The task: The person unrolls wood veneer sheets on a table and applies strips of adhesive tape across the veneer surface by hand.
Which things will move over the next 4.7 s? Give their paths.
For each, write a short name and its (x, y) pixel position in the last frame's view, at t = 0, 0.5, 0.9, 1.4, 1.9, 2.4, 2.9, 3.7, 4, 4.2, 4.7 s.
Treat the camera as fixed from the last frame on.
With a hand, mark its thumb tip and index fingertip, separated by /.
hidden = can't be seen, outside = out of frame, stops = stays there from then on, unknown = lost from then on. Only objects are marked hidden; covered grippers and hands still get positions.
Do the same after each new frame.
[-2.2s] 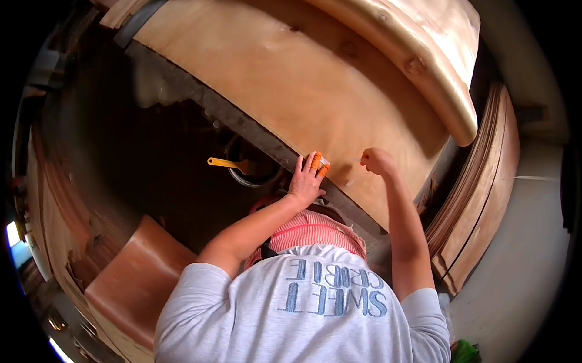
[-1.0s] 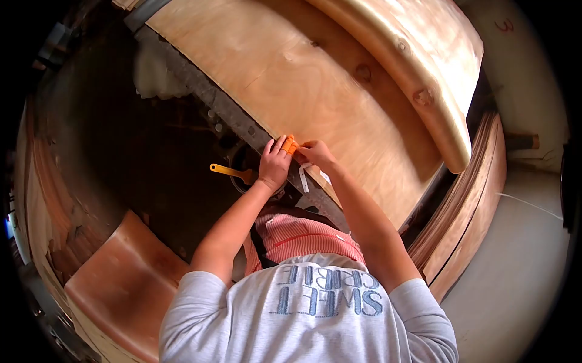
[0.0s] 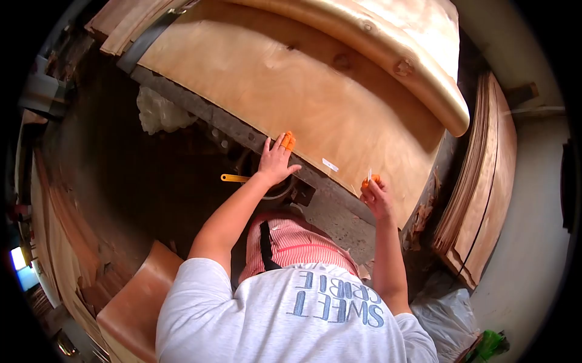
white adhesive tape strip: (369, 176) (322, 245) (283, 182) (234, 103) (238, 103) (241, 103) (240, 102) (244, 107) (247, 102) (250, 98) (210, 88)
left hand: (299, 162)/(291, 140) (251, 204)/(247, 188) (218, 155)/(218, 148) (229, 100)/(231, 104) (232, 115)/(235, 95) (231, 130)/(238, 106) (232, 128)/(237, 104) (234, 129)/(240, 105) (233, 129)/(240, 104) (223, 110)/(226, 89) (202, 102)/(196, 80)
right hand: (371, 180)/(366, 183) (334, 247)/(328, 234) (291, 182)/(288, 173) (236, 106)/(238, 103) (242, 105)/(248, 106) (248, 107)/(253, 110) (248, 108)/(253, 109) (251, 114)/(255, 115) (282, 107)/(286, 109) (254, 99)/(252, 105) (213, 89)/(215, 94)

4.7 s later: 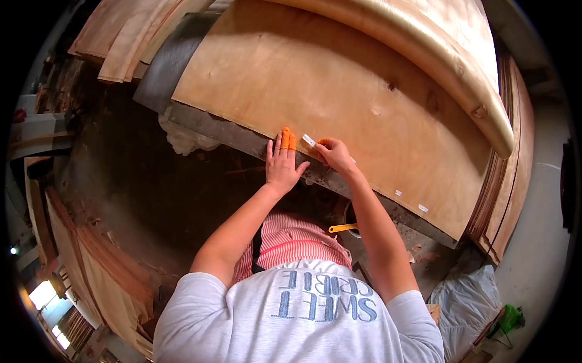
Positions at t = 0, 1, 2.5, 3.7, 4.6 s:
white adhesive tape strip: (309, 141) (319, 146) (327, 219) (322, 175) (315, 191)
thin wood veneer sheet: hidden hidden outside outside (412, 70)
left hand: (309, 164)/(293, 134) (317, 173)/(311, 141) (299, 62)/(302, 47) outside (297, 7)/(304, 14)
right hand: (316, 144)/(316, 147) (331, 150)/(335, 150) (326, 226)/(321, 226) (320, 182)/(316, 182) (313, 199)/(309, 198)

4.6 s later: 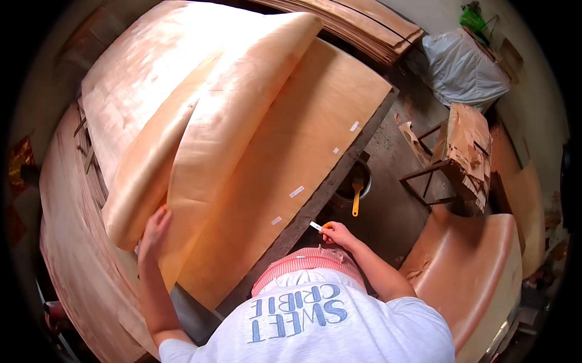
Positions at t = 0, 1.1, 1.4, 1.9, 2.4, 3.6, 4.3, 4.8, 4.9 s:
white adhesive tape strip: (316, 226) (345, 191) (350, 146) (354, 134) (329, 153) (333, 128) (319, 138) (309, 146) (307, 148)
thin wood veneer sheet: (232, 132) (265, 157) (283, 146) (271, 154) (263, 164) (250, 183) stops
left hand: (170, 212)/(175, 206) (293, 206)/(285, 192) (353, 141)/(341, 123) (345, 159)/(325, 151) (350, 169)/(328, 162) (349, 165)/(330, 156) (333, 183)/(308, 180) stops
right hand: (322, 229)/(320, 232) (353, 192)/(351, 193) (358, 147)/(356, 144) (361, 133)/(358, 134) (334, 148)/(334, 150) (332, 125)/(333, 123) (309, 177)/(308, 173) (310, 160)/(308, 158) (307, 142)/(307, 140)

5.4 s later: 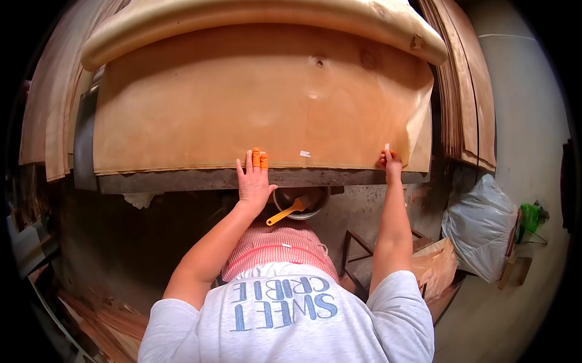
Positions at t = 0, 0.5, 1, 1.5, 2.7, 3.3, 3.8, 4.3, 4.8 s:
white adhesive tape strip: (387, 149) (319, 133) (178, 154) stops
white adhesive tape strip: hidden hidden hidden hidden hidden hidden (496, 59) (511, 82) (473, 55)
thin wood veneer sheet: (268, 104) (320, 108) stops
left hand: (275, 189)/(262, 154) (201, 155)/(170, 144) (187, 174)/(160, 157) (193, 174)/(172, 152) (319, 211)/(305, 188) (385, 173)/(383, 153) (420, 164)/(414, 154) (439, 166)/(431, 159) (430, 169)/(421, 163)
right hand: (387, 147)/(384, 149) (325, 135)/(320, 128) (183, 152)/(187, 147) (189, 153)/(195, 147) (356, 264)/(358, 260) (407, 227)/(406, 223) (504, 114)/(505, 106) (537, 82)/(536, 74) (496, 46)/(495, 45)

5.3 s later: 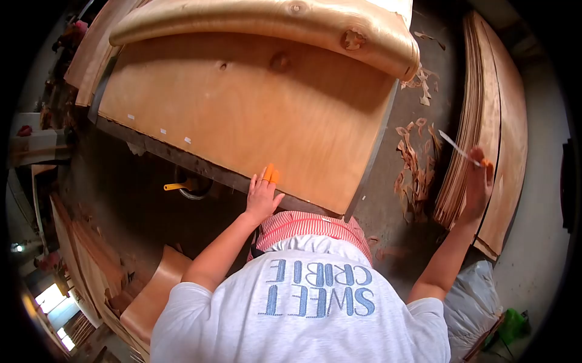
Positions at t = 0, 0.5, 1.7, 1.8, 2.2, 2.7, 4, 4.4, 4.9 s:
white adhesive tape strip: (458, 149) (326, 213) (289, 212) (288, 209) (274, 212) (294, 185) stops
left hand: (283, 196)/(276, 175) (284, 203)/(278, 186) (275, 205)/(270, 200) (274, 206)/(269, 201) (262, 220)/(259, 215) (277, 180)/(273, 178) (295, 212)/(289, 190) unknown
right hand: (484, 167)/(483, 159) (323, 204)/(314, 190) (289, 201)/(283, 179) (288, 202)/(281, 178) (279, 218)/(275, 205) (306, 192)/(306, 196) (300, 196)/(303, 195) (298, 197)/(301, 195) (305, 194)/(307, 194)

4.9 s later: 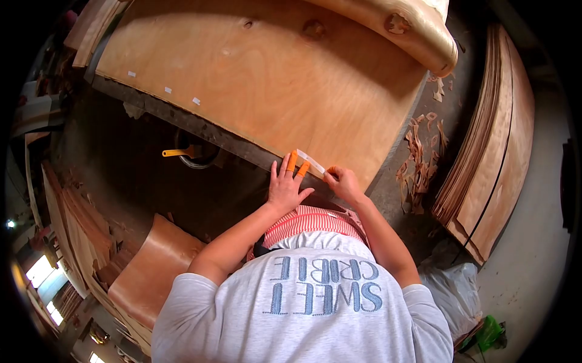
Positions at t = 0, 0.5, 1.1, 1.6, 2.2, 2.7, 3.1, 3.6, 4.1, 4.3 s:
white adhesive tape strip: (311, 162) (312, 161) (317, 162) (389, 139) (438, 107) (463, 86) (459, 90) (446, 142) (436, 148) (436, 152)
thin wood veneer sheet: (364, 11) (364, 11) (364, 11) (364, 11) outside outside outside outside (303, 9) (294, 28)
left hand: (312, 191)/(305, 165) (312, 191)/(304, 165) (312, 188)/(306, 158) (313, 180)/(313, 159) (375, 19)/outside (360, 61)/(375, 35) (391, 27)/(383, 4) (363, 77)/(343, 61) (388, 55)/(374, 32) (357, 100)/(354, 72)
right hand: (325, 174)/(326, 175) (326, 172)/(328, 173) (332, 170)/(334, 171) (390, 145)/(387, 149) (434, 110)/(431, 107) (451, 84)/(452, 83) (450, 94)/(450, 89) (448, 151)/(444, 149) (437, 159)/(432, 155) (439, 162)/(434, 159)

